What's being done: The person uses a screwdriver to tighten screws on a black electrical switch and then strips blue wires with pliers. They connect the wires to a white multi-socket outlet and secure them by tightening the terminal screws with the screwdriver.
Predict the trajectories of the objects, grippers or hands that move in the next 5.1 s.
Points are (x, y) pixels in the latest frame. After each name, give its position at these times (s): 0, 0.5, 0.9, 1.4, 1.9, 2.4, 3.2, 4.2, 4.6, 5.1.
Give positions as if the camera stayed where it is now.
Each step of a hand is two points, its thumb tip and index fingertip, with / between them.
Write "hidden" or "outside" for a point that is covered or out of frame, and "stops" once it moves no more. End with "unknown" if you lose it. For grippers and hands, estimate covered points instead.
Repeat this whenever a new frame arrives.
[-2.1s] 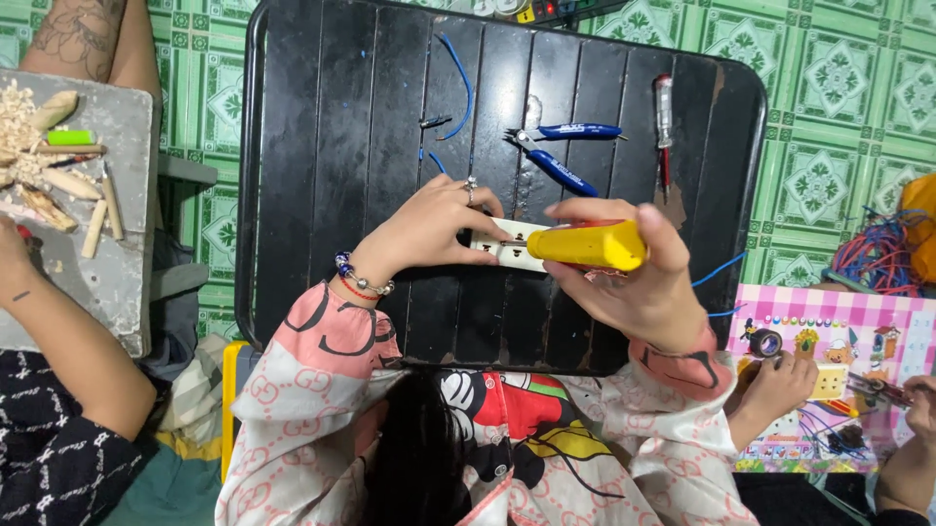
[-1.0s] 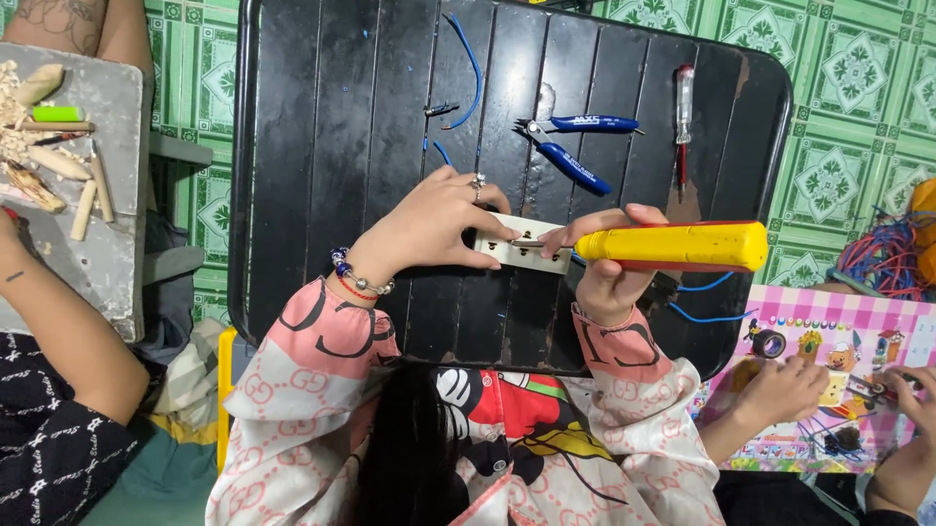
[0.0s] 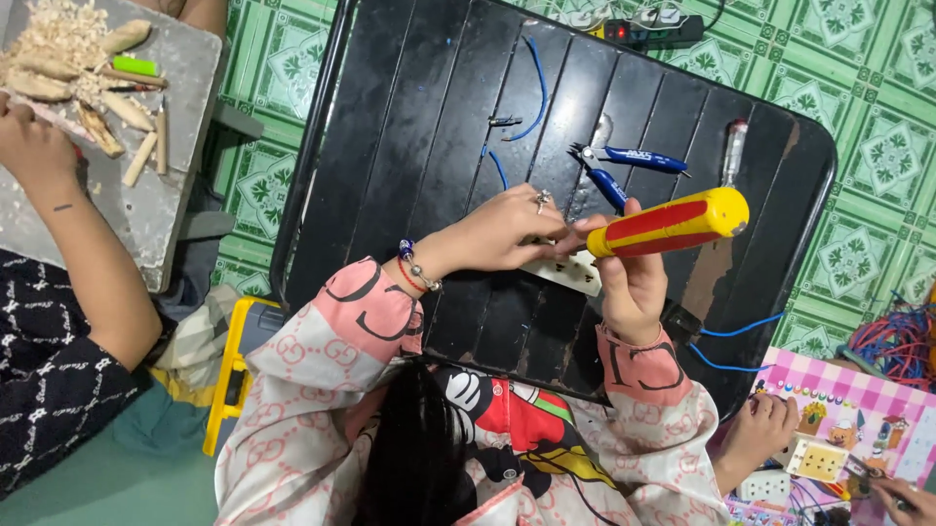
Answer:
yellow and red screwdriver: (661, 225) (640, 254) (648, 265) (633, 266) (600, 268) (630, 239) (553, 247) (577, 257) (718, 310) (827, 321)
left hand: (565, 257)/(558, 248) (559, 259)/(553, 260) (557, 261)/(556, 265) (554, 260)/(550, 264) (547, 265)/(532, 265) (563, 303)/(597, 207) (608, 295)/(645, 211) (661, 170)/(678, 152) (673, 166)/(672, 166) (629, 224)/(628, 210)
right hand: (610, 264)/(631, 199) (585, 276)/(588, 222) (569, 263)/(589, 225) (567, 262)/(584, 225) (559, 266)/(558, 243) (556, 252)/(563, 248) (538, 270)/(542, 245) (539, 269)/(553, 245) (609, 245)/(600, 246) (693, 235)/(677, 231)

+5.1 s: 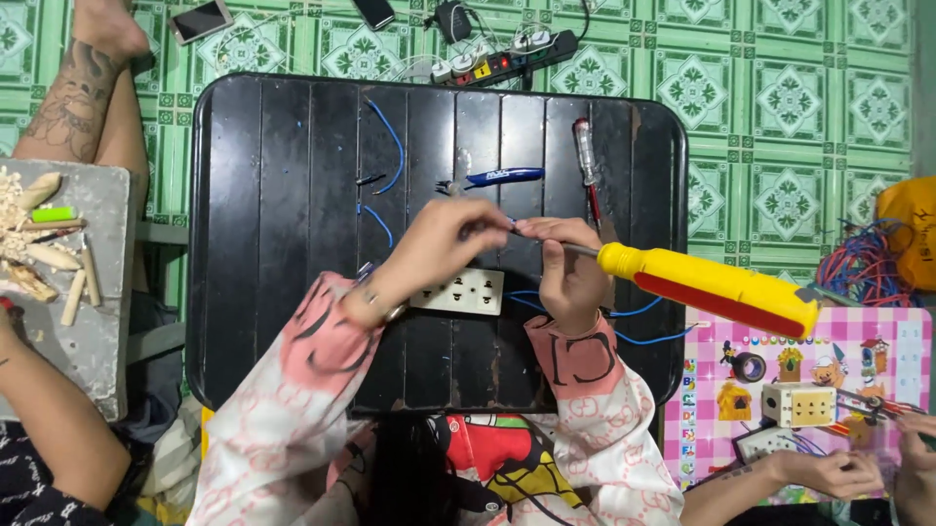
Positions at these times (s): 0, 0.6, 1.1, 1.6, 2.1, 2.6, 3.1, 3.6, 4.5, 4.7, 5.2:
yellow and red screwdriver: (687, 283) (665, 271) (641, 229) (567, 220) (550, 253) (518, 265) (529, 259) (519, 283) (524, 288) (529, 289) (544, 290)
white multi-socket outlet: (459, 291) (482, 290) (477, 289) (467, 287) (464, 287) (452, 282) (447, 281) (417, 267) stops
left hand: (507, 239)/(504, 226) (500, 305)/(483, 299) (493, 321)/(475, 285) (467, 312)/(468, 265) (473, 312)/(469, 265) (494, 284)/(493, 260) (492, 281)/(506, 258) (495, 292)/(510, 264) (497, 290)/(516, 262) (499, 292)/(518, 262) (497, 304)/(521, 252)
right hand: (549, 236)/(538, 236) (527, 238)/(518, 240) (504, 264)/(502, 268) (482, 276)/(481, 282) (479, 286)/(477, 288) (483, 290)/(493, 278) (489, 289)/(485, 258) (487, 301)/(477, 267) (489, 304)/(481, 268) (490, 303)/(480, 260) (507, 297)/(503, 280)

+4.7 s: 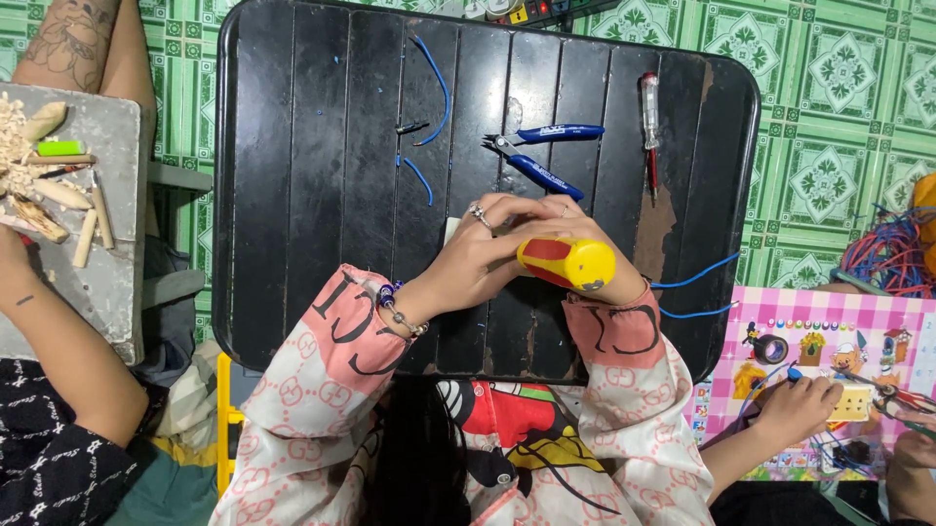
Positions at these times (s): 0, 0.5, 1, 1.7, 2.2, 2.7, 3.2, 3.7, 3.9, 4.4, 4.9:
yellow and red screwdriver: (565, 262) (576, 264) (678, 155) (614, 304) (531, 299) (434, 230) (306, 205) (310, 201) (310, 198) (291, 182) (324, 192)
white multi-socket outlet: (453, 231) (456, 232) (499, 248) (466, 237) (453, 234) (450, 232) (450, 232) (450, 232) (450, 232) (450, 232) (435, 240)
left hand: (541, 264)/(563, 232) (540, 276)/(568, 222) (469, 236)/(534, 186) (455, 269)/(471, 212) (438, 263)/(455, 214) (390, 218)/(450, 167) (219, 168)/(265, 127) (226, 162)/(268, 125) (225, 161)/(269, 123) (225, 183)/(217, 133) (277, 217)/(304, 133)
right hand: (521, 274)/(514, 227) (535, 268)/(532, 250) (560, 214)/(555, 202) (509, 251)/(503, 247) (474, 282)/(458, 273) (451, 289)/(450, 277) (549, 259)/(605, 235) (558, 248)/(594, 222) (561, 246)/(592, 219) (463, 263)/(478, 197) (458, 256)/(439, 208)

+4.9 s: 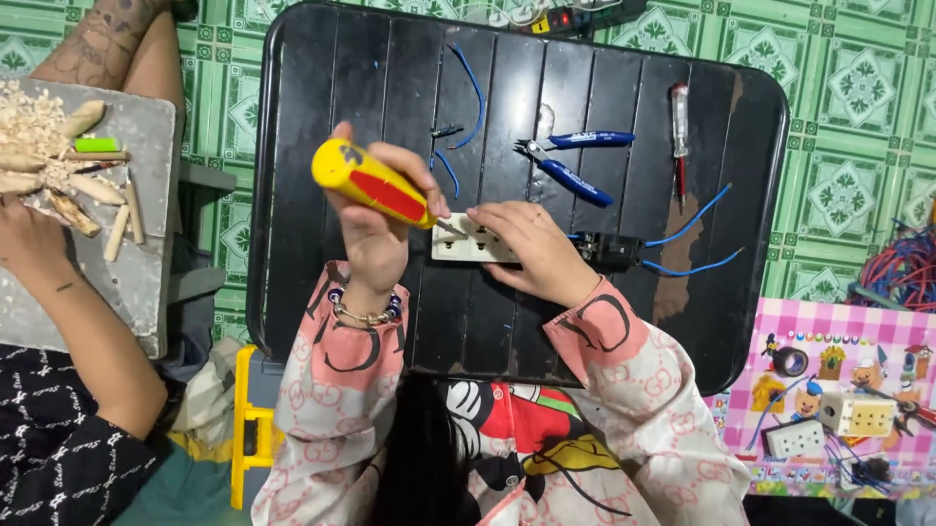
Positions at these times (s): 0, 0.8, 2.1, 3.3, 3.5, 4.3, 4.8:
yellow and red screwdriver: (377, 187) (476, 210) (465, 216) (466, 239) (482, 202) (483, 222) (486, 202)
white multi-socket outlet: (471, 238) (454, 230) (448, 238) (443, 227) (447, 225) (448, 230) (486, 241)
left hand: (334, 209)/(362, 132) (503, 258)/(487, 198) (487, 261)/(493, 222) (491, 259)/(473, 225) (476, 247)/(486, 200) (489, 257)/(496, 213) (503, 259)/(483, 228)
right hand: (485, 258)/(471, 210) (466, 250)/(476, 218) (470, 236)/(465, 232) (456, 246)/(463, 234) (471, 234)/(475, 227) (475, 244)/(469, 231) (478, 259)/(500, 172)

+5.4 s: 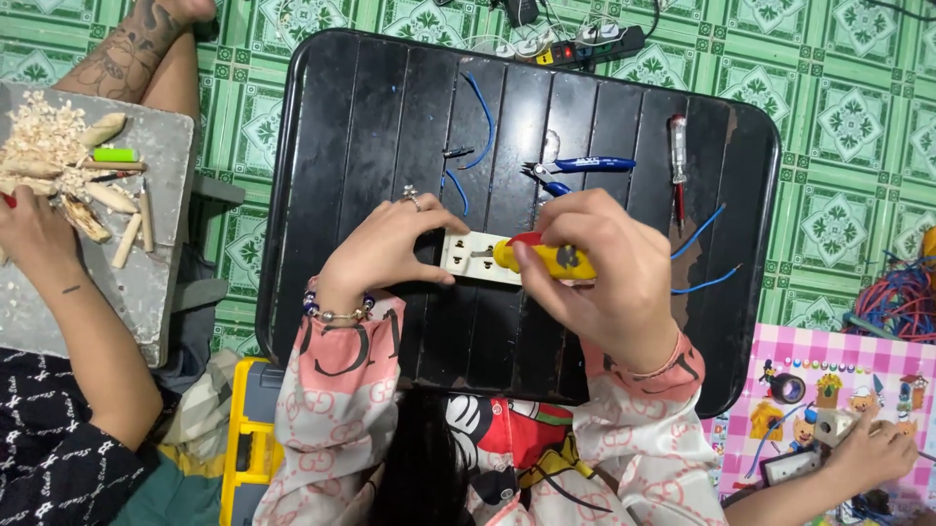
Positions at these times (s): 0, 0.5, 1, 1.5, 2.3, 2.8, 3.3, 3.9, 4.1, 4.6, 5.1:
yellow and red screwdriver: (541, 259) (541, 252) (555, 282) (550, 272) (529, 261) (512, 296) (517, 268) (538, 256) (551, 257) (537, 256) (552, 256)
left hand: (449, 286)/(460, 233) (463, 273)/(467, 236) (474, 255)/(466, 255) (455, 278)/(470, 236) stops
right hand: (517, 242)/(538, 237) (517, 240)/(543, 225) (539, 280)/(553, 259) (537, 276)/(559, 255) (520, 262)/(530, 241) (519, 319)/(520, 299) (509, 279)/(522, 248) (532, 265)/(542, 245) (545, 262)/(564, 237) (530, 263)/(540, 238) (543, 262)/(561, 236)

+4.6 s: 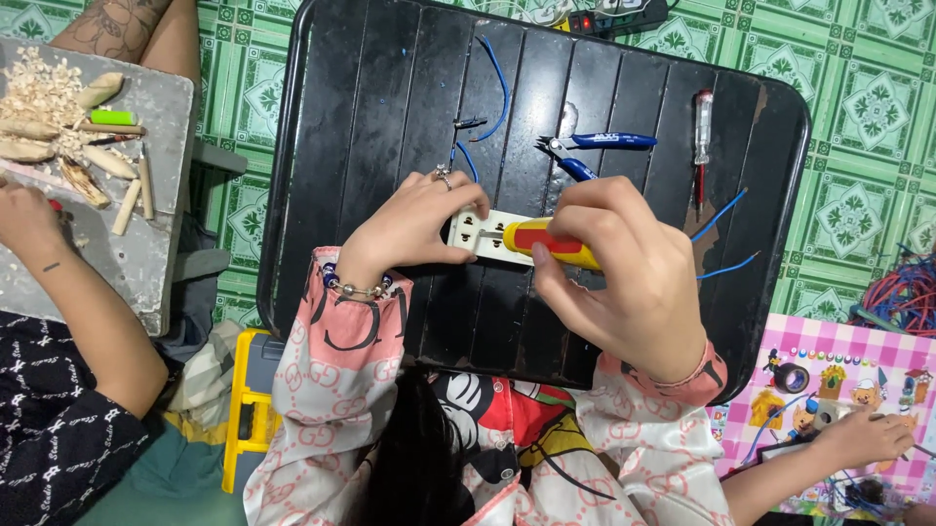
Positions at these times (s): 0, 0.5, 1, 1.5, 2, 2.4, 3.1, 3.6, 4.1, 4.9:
yellow and red screwdriver: (550, 241) (567, 242) (557, 242) (554, 245) (572, 244) (559, 244) (540, 254) (552, 248) (556, 233) (611, 276)
left hand: (464, 255)/(479, 217) (464, 255)/(480, 217) (464, 255)/(480, 217) (464, 255)/(480, 217) (466, 257)/(481, 216) (466, 256)/(481, 217) (466, 254)/(479, 216) (472, 244)/(481, 232) (473, 244)/(482, 229) (475, 232)/(471, 231)
right hand: (542, 247)/(555, 222) (555, 247)/(578, 220) (548, 248)/(562, 225) (549, 257)/(553, 228) (555, 242)/(583, 222) (544, 243)/(565, 223) (533, 266)/(532, 231) (546, 254)/(549, 227) (530, 255)/(544, 229) (601, 282)/(633, 253)

